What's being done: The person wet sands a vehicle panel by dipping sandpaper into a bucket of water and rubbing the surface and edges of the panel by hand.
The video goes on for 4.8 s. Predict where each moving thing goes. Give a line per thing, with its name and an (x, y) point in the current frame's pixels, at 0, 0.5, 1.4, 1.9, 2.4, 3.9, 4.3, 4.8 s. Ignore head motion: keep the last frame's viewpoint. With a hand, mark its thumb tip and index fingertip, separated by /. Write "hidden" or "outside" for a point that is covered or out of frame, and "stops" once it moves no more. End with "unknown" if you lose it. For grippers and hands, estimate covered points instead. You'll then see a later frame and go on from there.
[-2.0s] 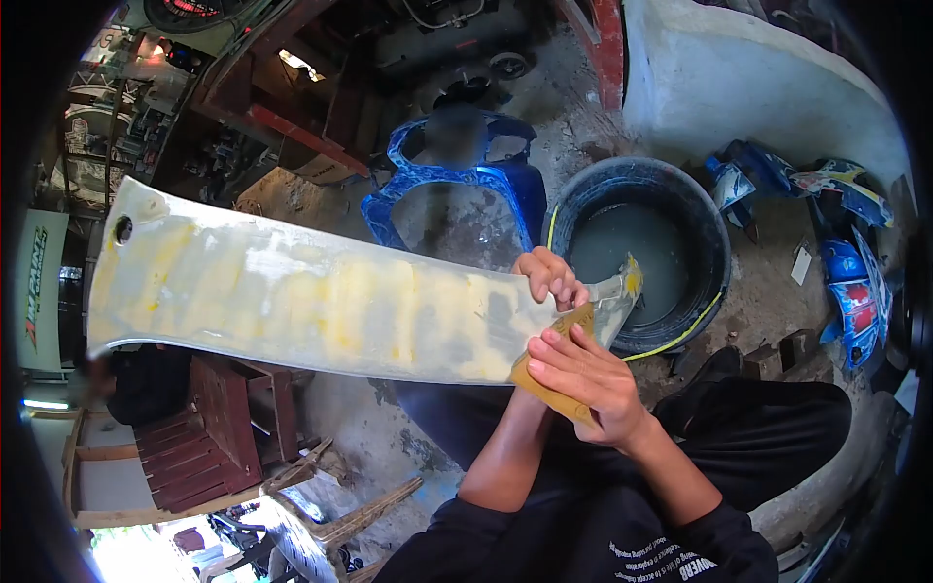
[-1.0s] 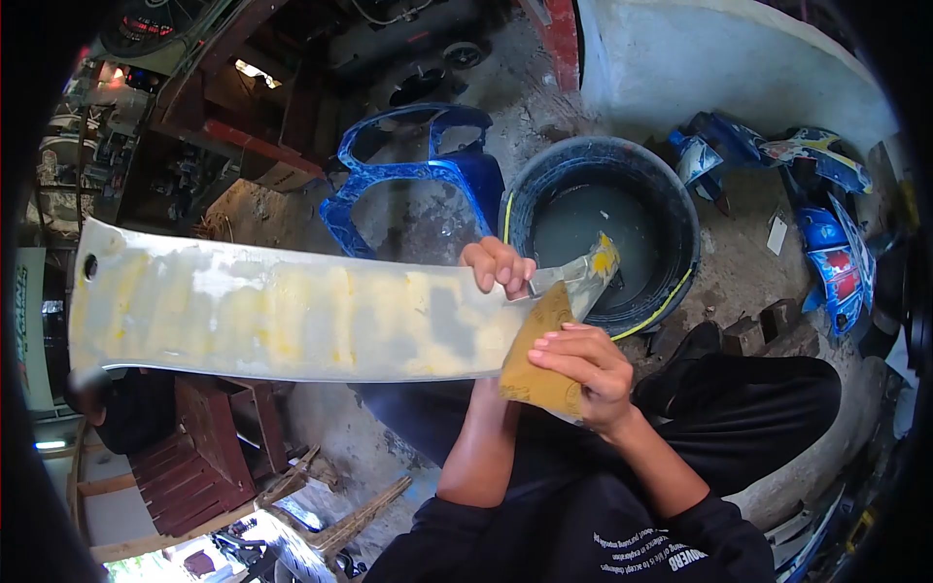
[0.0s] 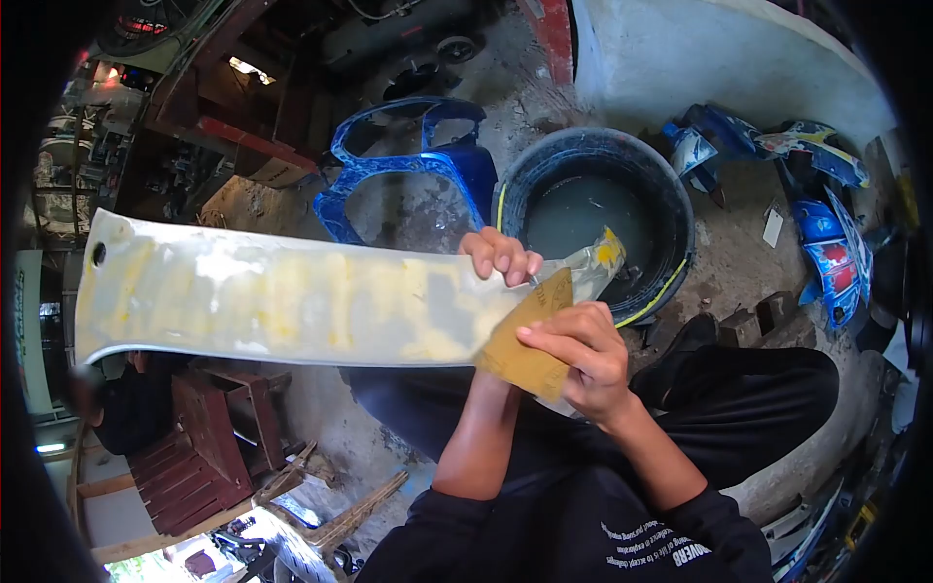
long grey primed vehicle panel: (338, 305) (350, 311) (330, 353) (326, 394) (356, 432) (326, 297) (335, 305) (332, 310)
yellow-brown sandpaper sheet: (525, 343) (544, 315) (550, 309) (599, 276) (576, 303) (561, 284) (570, 288) (565, 291)
left hand: (462, 276)/(476, 277) (421, 273)/(443, 281) (376, 277)/(424, 309) (392, 291)/(462, 349) (413, 313)/(488, 374) (427, 321)/(386, 261) (430, 333)/(392, 274) (430, 334)/(389, 277)
right hand: (544, 357)/(512, 333) (579, 334)/(545, 311) (560, 336)/(546, 303) (590, 331)/(572, 301) (569, 333)/(562, 316) (573, 325)/(557, 300) (572, 324)/(563, 302) (568, 312)/(564, 299)

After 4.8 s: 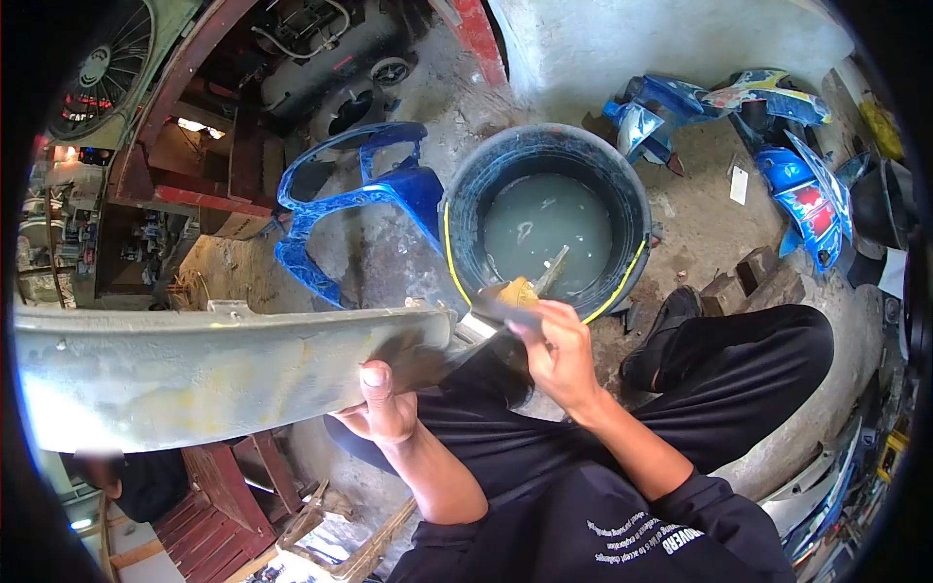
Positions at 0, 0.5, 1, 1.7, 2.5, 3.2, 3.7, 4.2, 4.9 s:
long grey primed vehicle panel: (277, 370) (273, 382) (263, 377) (270, 332) (274, 327) (275, 319) (273, 318) (271, 315) (278, 371)
yellow-brown sandpaper sheet: (512, 303) (565, 205) (555, 210) (501, 287) (496, 320) (490, 298) (497, 306) stops
left hand: (367, 378)/(324, 330) (352, 386)/(316, 343) (345, 379)/(305, 337) (346, 339)/(310, 299) (348, 333)/(319, 296) (347, 327)/(317, 290) (351, 323)/(310, 289) (337, 316)/(302, 292) (376, 375)/(331, 324)
right hand: (519, 324)/(512, 311) (568, 195)/(565, 211) (567, 205)/(561, 207) (501, 316)/(494, 297) (536, 322)/(506, 294) (497, 317)/(473, 283) (526, 335)/(497, 293) (515, 338)/(482, 298) (547, 348)/(513, 305)

